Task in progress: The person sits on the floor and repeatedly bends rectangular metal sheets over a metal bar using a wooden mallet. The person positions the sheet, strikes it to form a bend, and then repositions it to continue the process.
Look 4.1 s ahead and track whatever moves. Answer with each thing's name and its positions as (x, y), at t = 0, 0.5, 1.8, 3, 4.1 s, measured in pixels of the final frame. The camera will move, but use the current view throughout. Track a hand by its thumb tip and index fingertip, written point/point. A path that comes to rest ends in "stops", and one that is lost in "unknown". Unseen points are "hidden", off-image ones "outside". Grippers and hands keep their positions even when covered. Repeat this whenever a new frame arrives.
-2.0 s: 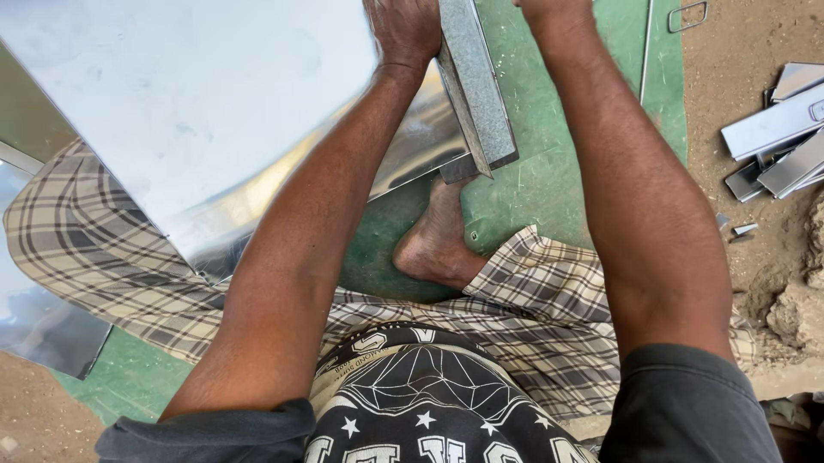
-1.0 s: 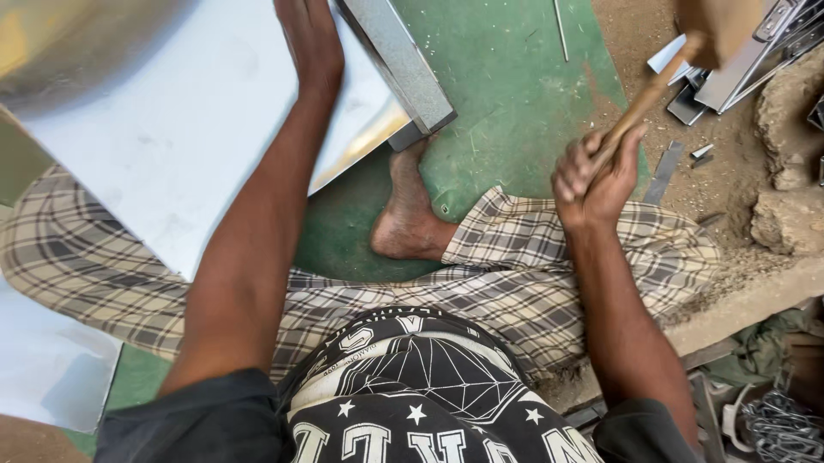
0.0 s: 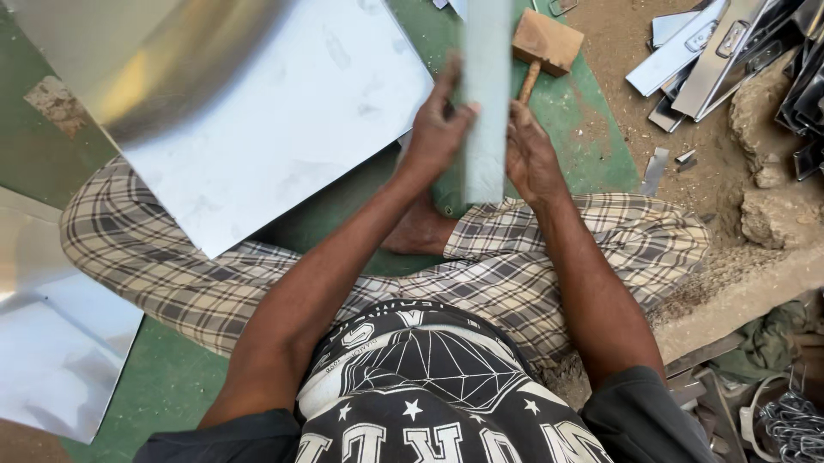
galvanized metal angle strip: (487, 90) (536, 96) (562, 69) (386, 55) hidden
shiny rectangular metal sheet: (232, 84) (246, 76) (276, 53) (217, 96) hidden
left hand: (460, 108)/(436, 59) (337, 142)/(326, 135) (301, 141)/(285, 129) outside unknown
right hand: (516, 124)/(508, 109) (526, 138)/(546, 117) (538, 126)/(554, 110) (396, 88)/(399, 33) (541, 117)/(528, 132)

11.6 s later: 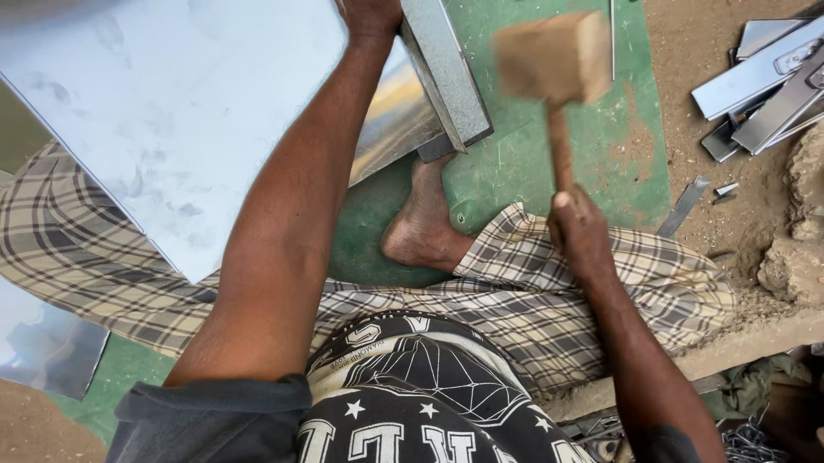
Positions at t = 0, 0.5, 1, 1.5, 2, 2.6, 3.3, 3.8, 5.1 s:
wooden mallet: (555, 93) (459, 113) (595, 57) stops
galvanized metal angle strip: hidden (387, 60) (411, 56) (661, 61) (645, 75) (650, 82) stops
shiny rectangular metal sheet: hidden (206, 98) (224, 69) (243, 34) (178, 58) outside outside stops
right hand: (569, 192)/(558, 208) (527, 185)/(533, 208) (568, 137)/(600, 124) (627, 118)/(652, 98) (554, 135)/(574, 103) (448, 201)/(461, 184) (550, 185)/(557, 148) outside outside

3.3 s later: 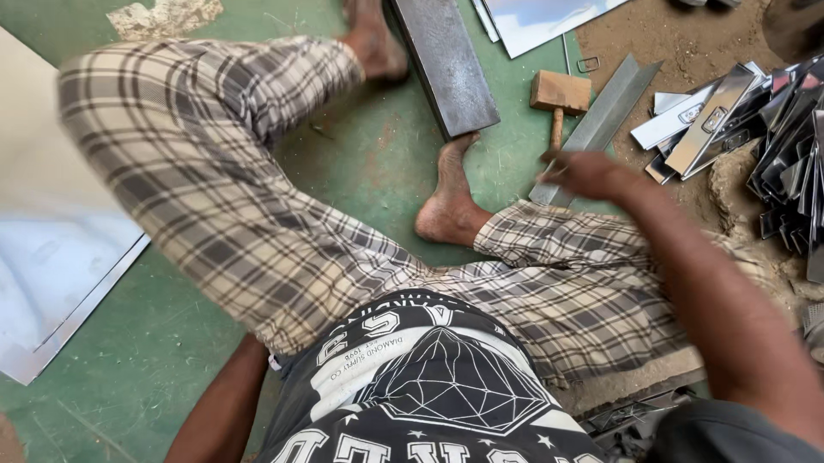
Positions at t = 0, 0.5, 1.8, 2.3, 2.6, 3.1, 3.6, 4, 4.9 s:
galvanized metal angle strip: (600, 125) (600, 125) (600, 125) (600, 125) (600, 125) (609, 133) (613, 132) (623, 143) (417, 24)
shiny rectangular metal sheet: (547, 19) (547, 19) outside outside outside (298, 42) outside outside (304, 32)
left hand: (299, 272)/(298, 271) (326, 266)/(319, 262) (274, 206)/(270, 209) (226, 84)/(217, 69) (243, 95)/(181, 54) (192, 136)/(149, 103) (337, 81)/(302, 12) (550, 204)/(591, 144) outside
right hand: (540, 179)/(542, 161) (573, 44)/(586, 47) outside (353, 132)/(335, 147) (507, 135)/(510, 129) (546, 180)/(576, 173) (544, 186)/(583, 181) (558, 206)/(578, 197) (446, 112)/(441, 94)

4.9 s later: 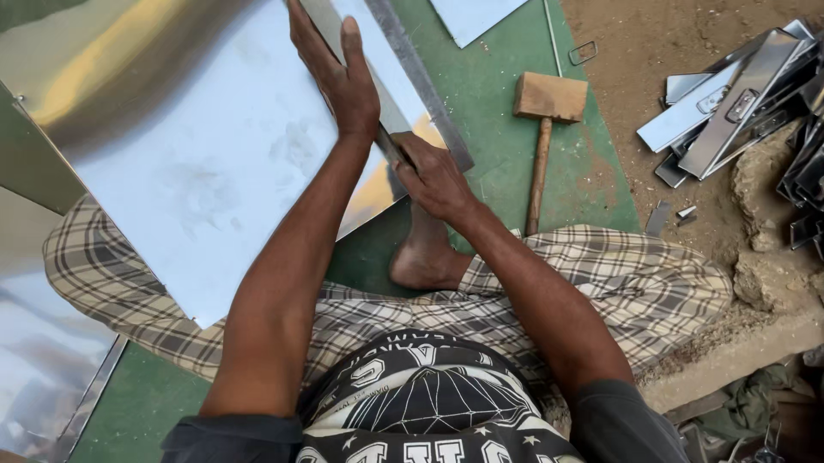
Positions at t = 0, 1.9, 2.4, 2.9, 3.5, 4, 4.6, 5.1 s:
wooden mallet: (547, 120) (554, 118) (586, 63) (501, 32) (494, 19) outside hidden hidden
galvanized metal angle strip: (354, 64) (415, 99) (417, 98) (419, 98) (418, 94) (417, 91) (416, 87) (412, 82)
left hand: (350, 15)/outside (354, 24)/(351, 13) unknown
right hand: (404, 162)/(397, 139) (528, 220)/(517, 232) (543, 175)/(524, 195) (508, 125)/(495, 149) (485, 62)/(475, 90) (456, 20)/(448, 50) outside/(430, 1) outside/(425, 8)

